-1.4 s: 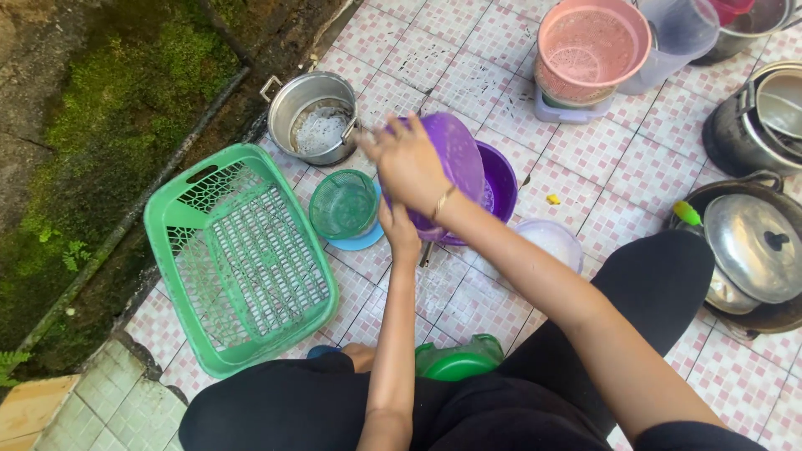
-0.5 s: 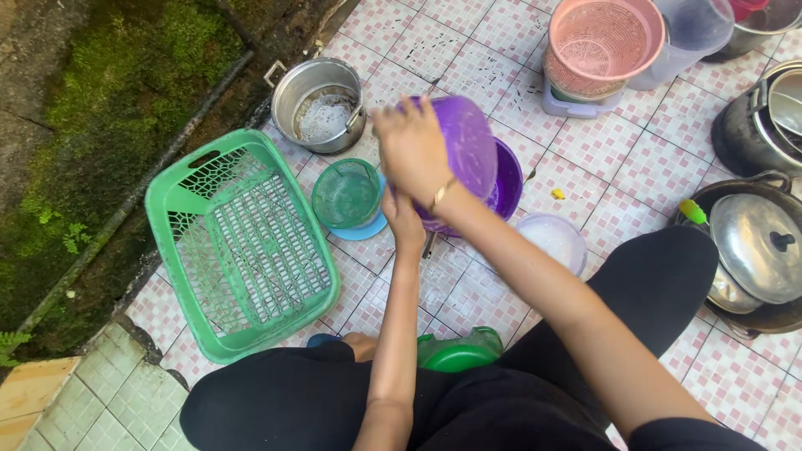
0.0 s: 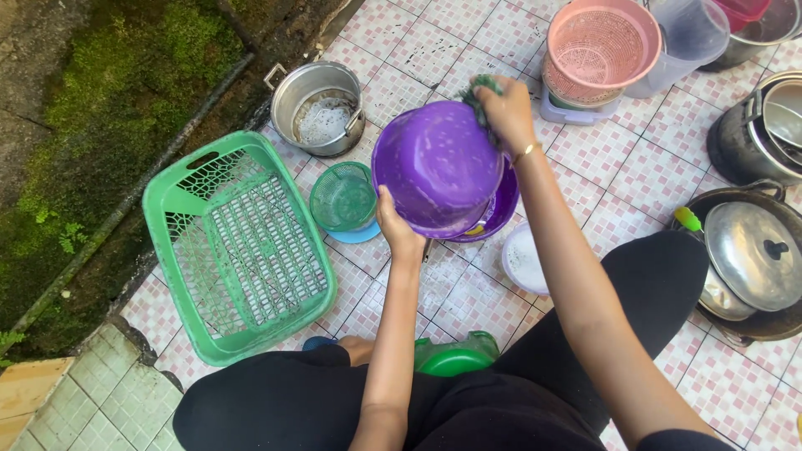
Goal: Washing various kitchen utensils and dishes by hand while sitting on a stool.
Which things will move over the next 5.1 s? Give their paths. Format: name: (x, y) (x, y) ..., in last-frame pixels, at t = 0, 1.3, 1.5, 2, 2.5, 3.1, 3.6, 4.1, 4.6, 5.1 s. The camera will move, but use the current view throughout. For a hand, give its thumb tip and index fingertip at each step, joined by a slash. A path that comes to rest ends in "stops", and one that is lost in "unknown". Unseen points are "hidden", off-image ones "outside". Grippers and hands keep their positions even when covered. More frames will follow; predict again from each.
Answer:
small purple plastic bowl: (439, 169) (432, 187) (448, 188) (443, 168) (430, 152) (414, 160) (428, 169) (465, 180) (438, 170) (438, 168)
green scouring pad: (481, 95) hidden hidden (466, 100) (469, 118) (474, 142) (464, 113) hidden hidden hidden
left hand: (382, 186)/(396, 171) (385, 191)/(403, 185) (398, 188)/(415, 188) (375, 187)/(398, 179) (375, 189)/(385, 168) (362, 187)/(379, 168) (364, 188)/(384, 171) (414, 196)/(420, 183) (376, 191)/(399, 173) (384, 189)/(399, 175)
right hand: (477, 92)/(474, 84) (382, 108)/(390, 114) (382, 152)/(390, 149) (466, 91)/(455, 107) (400, 191)/(394, 167) (480, 118)/(470, 121) (455, 97)/(452, 99) (407, 153)/(416, 149) (489, 126)/(474, 127) (390, 179)/(380, 153)

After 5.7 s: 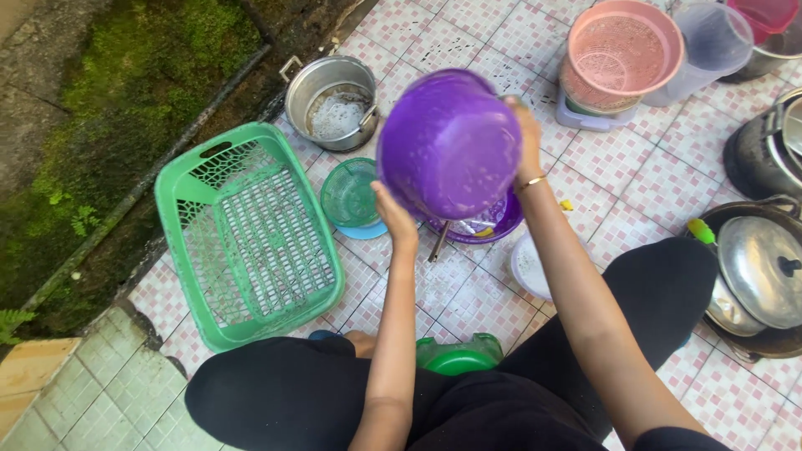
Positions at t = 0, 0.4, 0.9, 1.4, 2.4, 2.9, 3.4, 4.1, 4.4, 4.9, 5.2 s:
small purple plastic bowl: (449, 144) (473, 192) (480, 174) (460, 166) (454, 166) (481, 174) (418, 166) (349, 190) stops
green scouring pad: hidden (549, 136) (456, 155) (423, 195) (436, 210) (419, 152) (481, 182) (499, 249) (507, 253) (520, 246) (523, 267)
steel ladle: (441, 239) (441, 239) (441, 239) (441, 239) (441, 239) (441, 239) (441, 239) (441, 239) (457, 185) (468, 186) (456, 184)
left hand: (370, 185)/(387, 169) (407, 188)/(437, 188) (438, 199)/(419, 164) (419, 197)/(402, 167) (414, 198)/(403, 168) (433, 201)/(418, 174) (393, 207)/(372, 182) (372, 221)/(370, 230) (451, 222)/(446, 210) (452, 231)/(445, 224) (463, 209)/(460, 212)
right hand: (514, 98)/(504, 100) (539, 126)/(531, 131) (487, 133)/(487, 134) (426, 210)/(427, 189) (447, 200)/(441, 193) (408, 150)/(419, 144) (471, 166)/(489, 169) (484, 263)/(504, 244) (496, 261)/(509, 244) (517, 248)/(525, 240) (526, 250)/(542, 256)

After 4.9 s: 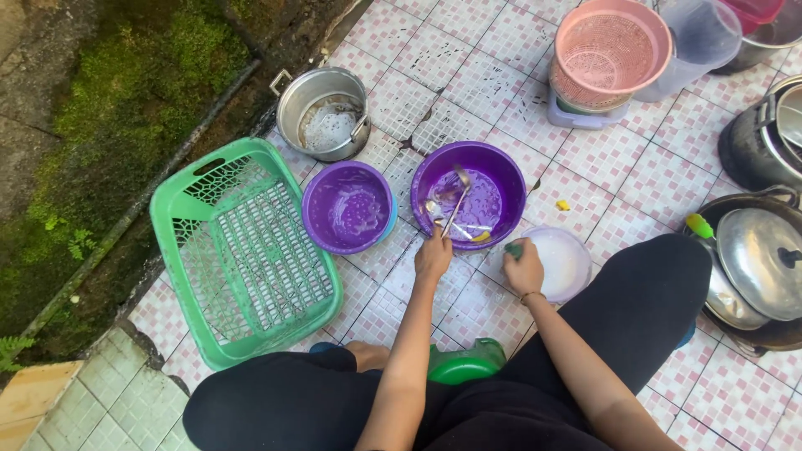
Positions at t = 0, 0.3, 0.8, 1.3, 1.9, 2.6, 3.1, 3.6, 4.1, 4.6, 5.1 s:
green scouring pad: (514, 251) (519, 270) (525, 231) (455, 144) (452, 150) (460, 175) (457, 143) (461, 160) (439, 183) (440, 172) (463, 153)
steel ladle: (456, 204) (443, 204) (440, 183) (459, 188) (429, 187) (448, 175) (453, 178) (445, 161) (456, 178) (454, 171) (412, 181)
left hand: (445, 240)/(437, 232) (454, 218)/(451, 221) (441, 188)/(448, 193) (460, 204)/(462, 203) (443, 187)/(451, 181) (447, 182)/(451, 196) (452, 179)/(459, 184) (441, 176)/(443, 178) (366, 153)/(401, 157) (370, 156)/(380, 185) (339, 148)/(348, 174)
right hand: (511, 253)/(518, 244) (520, 253)/(536, 257) (540, 205)/(532, 213) (444, 135)/(454, 143) (434, 143)/(443, 147) (455, 141)/(454, 137) (467, 123)/(471, 123) (444, 157)/(449, 157) (440, 184)/(437, 170) (452, 173)/(451, 164) (461, 166)/(460, 153)

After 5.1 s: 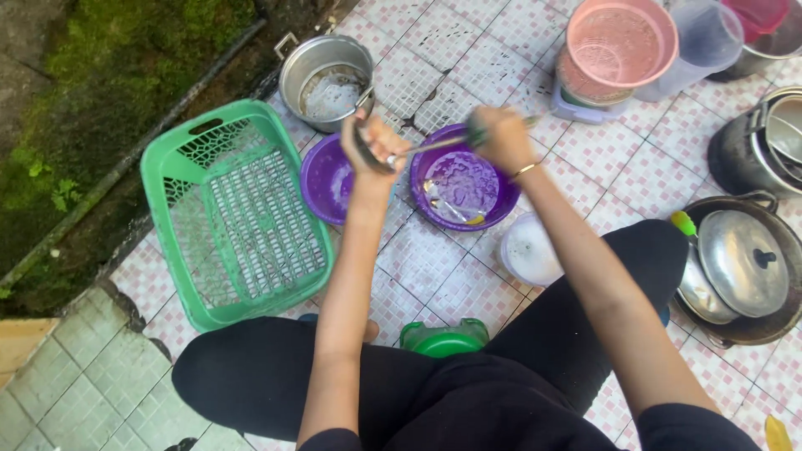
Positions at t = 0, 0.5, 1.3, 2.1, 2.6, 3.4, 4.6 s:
small purple plastic bowl: (336, 179) (336, 179) (336, 179) (336, 179) (336, 179) (387, 220) (369, 271)
large purple plastic basin: (465, 177) (465, 177) (465, 177) (465, 177) (465, 177) (465, 177) (447, 210)
green scouring pad: (477, 130) (469, 151) (436, 145) (442, 153) (525, 221) (520, 236) (516, 244)
steel ladle: (432, 145) (378, 124) (432, 221) (443, 217) (343, 209) (425, 286) (425, 286)
left hand: (357, 111)/(363, 139) (339, 125)/(361, 104) (442, 195)/(437, 200) (454, 196)/(447, 201) (349, 205)/(348, 207) (456, 234)/(448, 226) (441, 242)/(435, 229)
right hand: (474, 143)/(475, 129) (460, 163)/(468, 147) (440, 161)/(438, 142) (446, 170)/(445, 153) (536, 205)/(537, 205) (513, 232)/(533, 230) (511, 242)/(525, 237)

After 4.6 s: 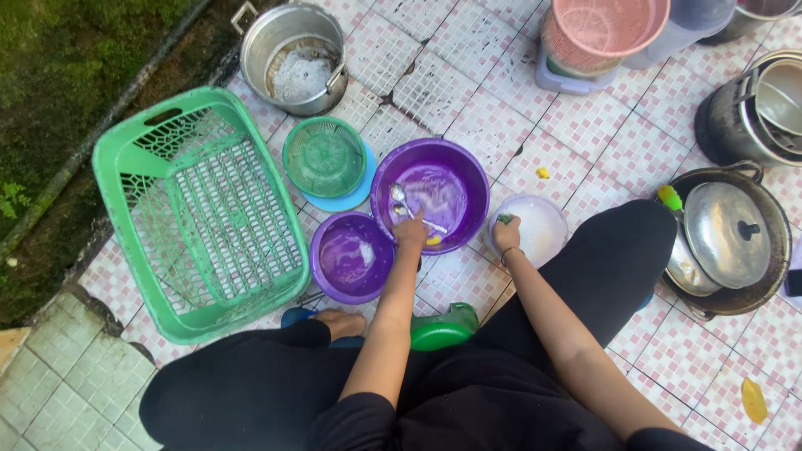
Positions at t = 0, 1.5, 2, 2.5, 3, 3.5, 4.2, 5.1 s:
large purple plastic basin: (430, 195) (423, 222) stops
green scouring pad: (504, 220) (430, 166) (432, 159) (456, 162) (498, 187) (539, 211) (509, 213) (486, 149)
metal spoon: (424, 222) hidden (439, 191) (463, 205) (324, 181) (340, 199) stops
metal spoon: (403, 207) (403, 207) (403, 207) (403, 207) (403, 207) (401, 227) (442, 205) (469, 192)
left hand: (427, 223)/(420, 209) (440, 191)/(447, 190) (435, 189)/(434, 181) (448, 195)/(450, 186) (334, 181)/(333, 184) (420, 233)/(417, 226) (442, 205)/(439, 200) (453, 189)/(458, 189)
right hand: (498, 220)/(513, 213) (416, 161)/(425, 158) (444, 132)/(430, 143) (470, 127)/(461, 138) (517, 163)/(506, 170) (577, 213)/(552, 204) (519, 193)/(510, 201) (487, 133)/(482, 146)

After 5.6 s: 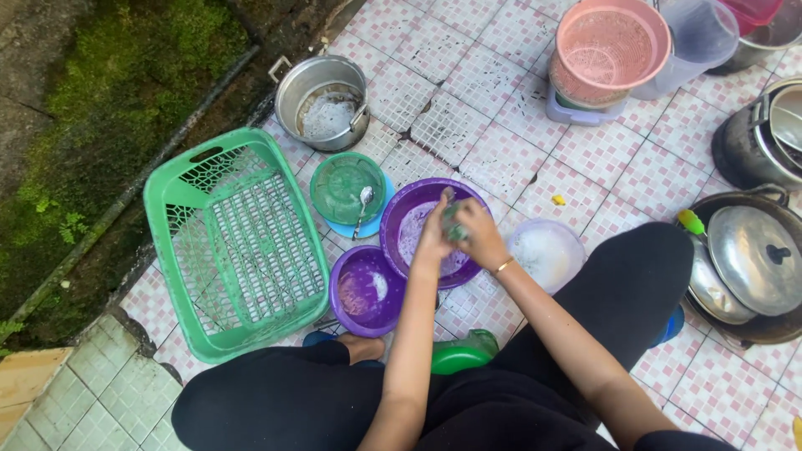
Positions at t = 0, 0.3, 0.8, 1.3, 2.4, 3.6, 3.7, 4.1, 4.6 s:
large purple plastic basin: (436, 233) (436, 233) (436, 233) (436, 233) (446, 228) (441, 122) (447, 128) (448, 136) (423, 137)
green scouring pad: (454, 222) (473, 203) (486, 172) (470, 199) (528, 254) (517, 249) (518, 247) (528, 192) (429, 191)
metal spoon: (447, 207) (430, 223) (454, 218) (447, 248) (345, 200) stops
left hand: (446, 200)/(463, 203) (429, 204)/(438, 215) (469, 216)/(475, 210) (469, 218)/(469, 231) (401, 233)/(386, 229) (411, 157)/(406, 152) (437, 169)/(432, 172) (432, 166)/(426, 161) (377, 168)/(372, 162)
right hand: (459, 238)/(458, 217) (453, 212)/(463, 203) (473, 150)/(480, 158) (455, 199)/(458, 200) (529, 229)/(522, 237) (517, 229)/(511, 236) (522, 226)/(512, 234) (552, 183)/(545, 181) (433, 186)/(432, 169)

